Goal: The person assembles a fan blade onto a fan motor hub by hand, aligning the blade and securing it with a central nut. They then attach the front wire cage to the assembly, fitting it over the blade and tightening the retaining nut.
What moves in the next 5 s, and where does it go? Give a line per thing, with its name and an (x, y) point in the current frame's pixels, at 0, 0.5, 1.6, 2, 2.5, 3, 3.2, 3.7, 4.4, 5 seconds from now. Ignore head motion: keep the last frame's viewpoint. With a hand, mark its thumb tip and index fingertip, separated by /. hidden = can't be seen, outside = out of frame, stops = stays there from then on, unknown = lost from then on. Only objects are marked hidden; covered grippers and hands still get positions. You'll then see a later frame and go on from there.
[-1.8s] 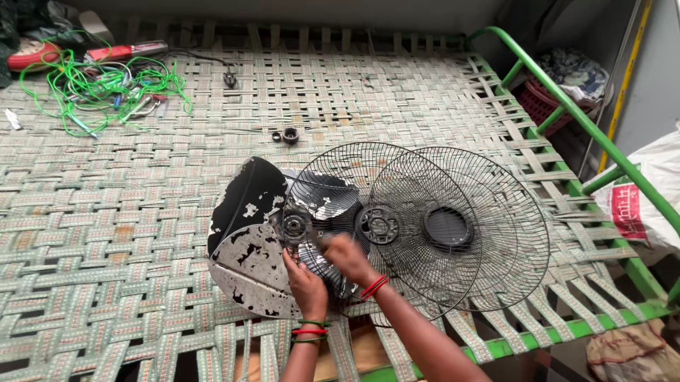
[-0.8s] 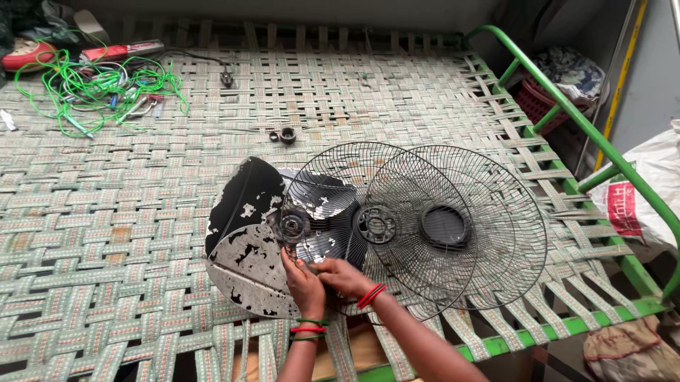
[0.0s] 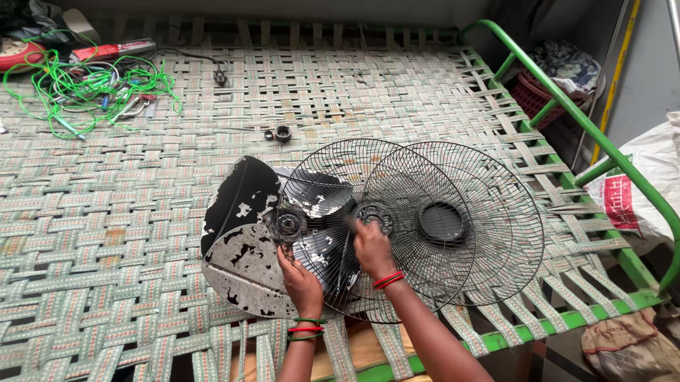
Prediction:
black wire fan grille with perforated hub: (372, 221) (367, 220) (368, 223) (369, 228) (365, 226) (370, 225) (373, 222) (364, 206) (370, 192) (370, 187)
small dark scrub pad: (354, 222) (360, 216) (334, 225) (304, 280) (304, 270) (316, 266) (318, 269) (317, 251) (316, 227) (313, 234)
chipped black fan blade: (288, 224) (288, 224) (288, 224) (288, 224) (288, 224) (288, 224) (288, 224) (290, 215) (296, 182) (309, 176)
left hand: (297, 261)/(278, 247) (284, 255)/(265, 236) (281, 253)/(265, 228) (281, 252)/(264, 226) (278, 249)/(263, 222) (296, 258)/(298, 252) (297, 257)/(294, 245) (293, 249)/(287, 236) (292, 216)/(289, 203) (295, 203)/(295, 195)
right hand: (359, 237)/(356, 222) (354, 236)/(353, 221) (344, 244)/(339, 228) (318, 282)/(309, 273) (318, 283)/(308, 273) (326, 280)/(321, 261) (322, 293)/(324, 260) (326, 269)/(320, 245) (324, 245)/(321, 221) (321, 250)/(315, 226)

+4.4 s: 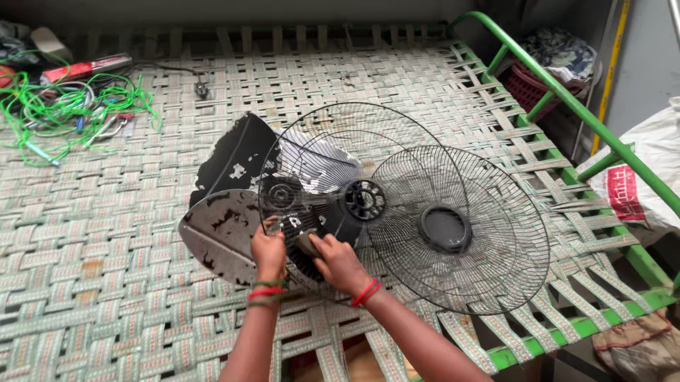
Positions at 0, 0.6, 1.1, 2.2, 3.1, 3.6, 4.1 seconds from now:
black wire fan grille with perforated hub: (364, 201) (363, 195) (337, 207) (297, 195) (349, 178) (308, 271) (330, 284)
small dark scrub pad: (307, 243) (304, 251) (275, 275) (333, 276) (362, 234) (324, 253) (288, 186)
chipped black fan blade: (282, 195) (294, 188) (288, 190) (288, 205) stops
left hand: (281, 233)/(277, 219) (283, 218)/(282, 209) (247, 242)/(248, 231) (208, 262)/(193, 243) (233, 231)/(223, 215) (188, 265)/(174, 230) (227, 238)/(240, 193)
right hand: (317, 263)/(312, 236) (314, 268)/(306, 243) (292, 296)/(278, 267) (337, 287)/(338, 267) (366, 244)/(368, 230) (330, 263)/(331, 244) (299, 209)/(292, 196)

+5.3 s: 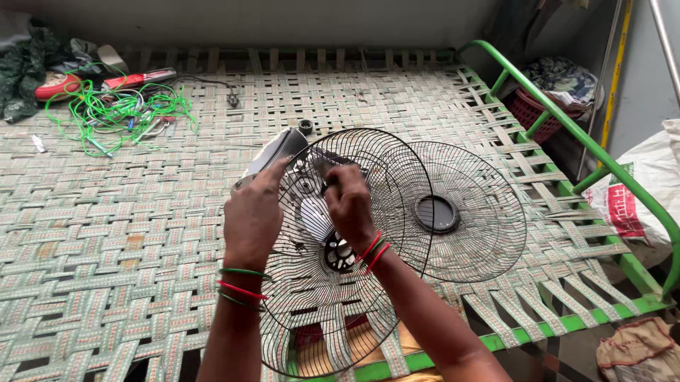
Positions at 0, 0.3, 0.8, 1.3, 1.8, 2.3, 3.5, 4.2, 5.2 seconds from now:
black wire fan grille with perforated hub: (339, 253) (340, 249) (352, 239) (340, 223) (351, 228) (353, 228) (353, 227) (350, 226) (347, 229)
small dark scrub pad: (325, 170) (318, 173) (312, 182) (325, 148) (324, 148) (324, 148) (341, 223) (338, 221) (315, 196)
left hand: (265, 191)/(283, 156) (268, 191)/(277, 157) (293, 177)/(298, 173) (322, 162)/(322, 160) (331, 205)/(354, 185) (338, 165)/(333, 155) (335, 241)/(345, 233) (336, 235)/(343, 228) (306, 211)/(318, 209)
right hand: (331, 183)/(329, 175) (320, 187)/(311, 174) (339, 161)/(347, 124) (370, 122)/(371, 119) (379, 129)/(380, 125) (382, 130)/(384, 127) stops

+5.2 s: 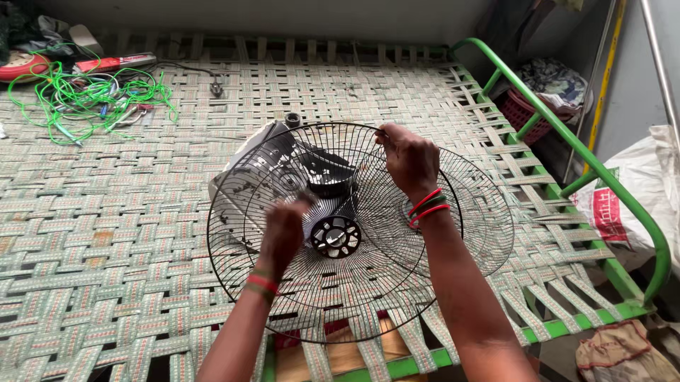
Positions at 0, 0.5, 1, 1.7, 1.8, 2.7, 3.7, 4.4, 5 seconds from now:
small dark scrub pad: (304, 198) (316, 193) (284, 151) (261, 164) (268, 157) (291, 145) (318, 175) (322, 143) (337, 142)
left hand: (293, 214)/(306, 211) (312, 207)/(321, 203) (291, 163)/(290, 156) (268, 181)/(264, 178) (274, 167)/(267, 163) (292, 155)/(285, 147) (321, 185)/(317, 175) (330, 147)/(324, 145) (342, 145)/(331, 139)
right hand: (380, 135)/(381, 132) (382, 138)/(385, 135) (378, 137)/(382, 134) (383, 138)/(389, 136) (383, 140)/(388, 137) (383, 139)/(386, 135) (370, 139)/(373, 134) (363, 138)/(366, 132) (364, 137)/(367, 131)

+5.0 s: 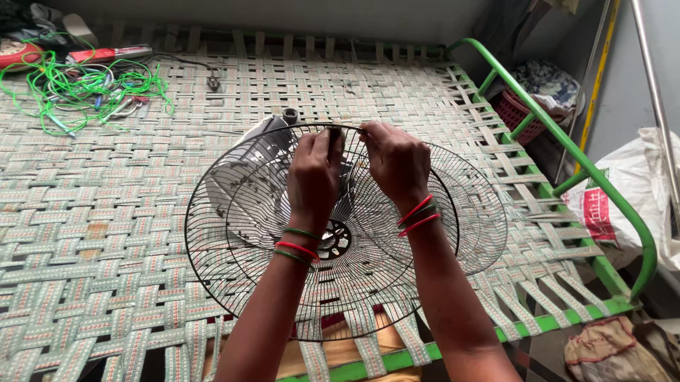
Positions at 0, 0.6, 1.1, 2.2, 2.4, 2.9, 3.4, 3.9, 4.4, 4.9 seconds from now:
black wire fan grille with perforated hub: (327, 238) (327, 238) (326, 239) (328, 239) (327, 242) (337, 242) (336, 241) (341, 241) stops
small dark scrub pad: (334, 137) (348, 147) (351, 158) (315, 215) (287, 155) (298, 146) (307, 145) (326, 240) (318, 186) (308, 200)
left hand: (339, 140)/(328, 134) (349, 157)/(345, 144) (342, 170)/(350, 156) (306, 219)/(307, 214) (277, 162)/(274, 156) (286, 160)/(285, 149) (298, 161)/(300, 144) (319, 240)/(327, 234) (309, 194)/(311, 183) (302, 212)/(308, 206)
right hand: (361, 133)/(365, 127) (362, 132)/(364, 127) (364, 135)/(365, 128) (372, 134)/(375, 130) (373, 138)/(376, 132) (329, 135)/(336, 129) (329, 140)/(339, 133) (335, 133)/(347, 130) (334, 130)/(348, 131) (344, 128)/(358, 130)

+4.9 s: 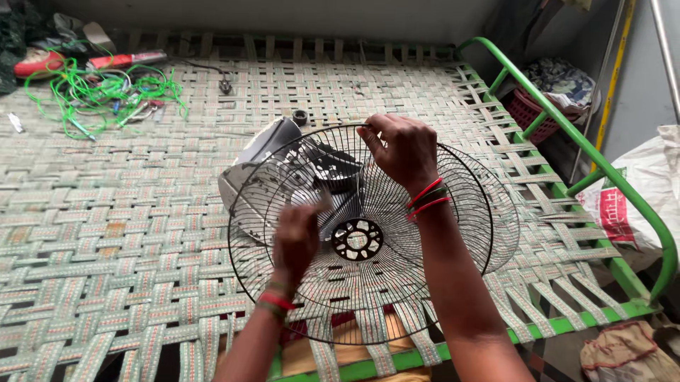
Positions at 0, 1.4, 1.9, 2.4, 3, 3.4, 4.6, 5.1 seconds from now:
small dark scrub pad: (322, 199) (345, 227) (333, 182) (313, 186) (330, 217) (295, 181) (293, 204) (318, 189)
left hand: (315, 211)/(321, 205) (336, 234)/(340, 229) (323, 193)/(327, 190) (302, 189)/(310, 184) (316, 220)/(320, 213) (291, 180)/(289, 181) (289, 213)/(290, 208) (321, 194)/(321, 189)
right hand: (358, 128)/(372, 130) (363, 125)/(371, 126) (366, 125)/(374, 127) (373, 127)/(381, 129) (367, 127)/(375, 128) (370, 127)/(379, 127) (373, 128)/(379, 128) (375, 129)/(382, 127)

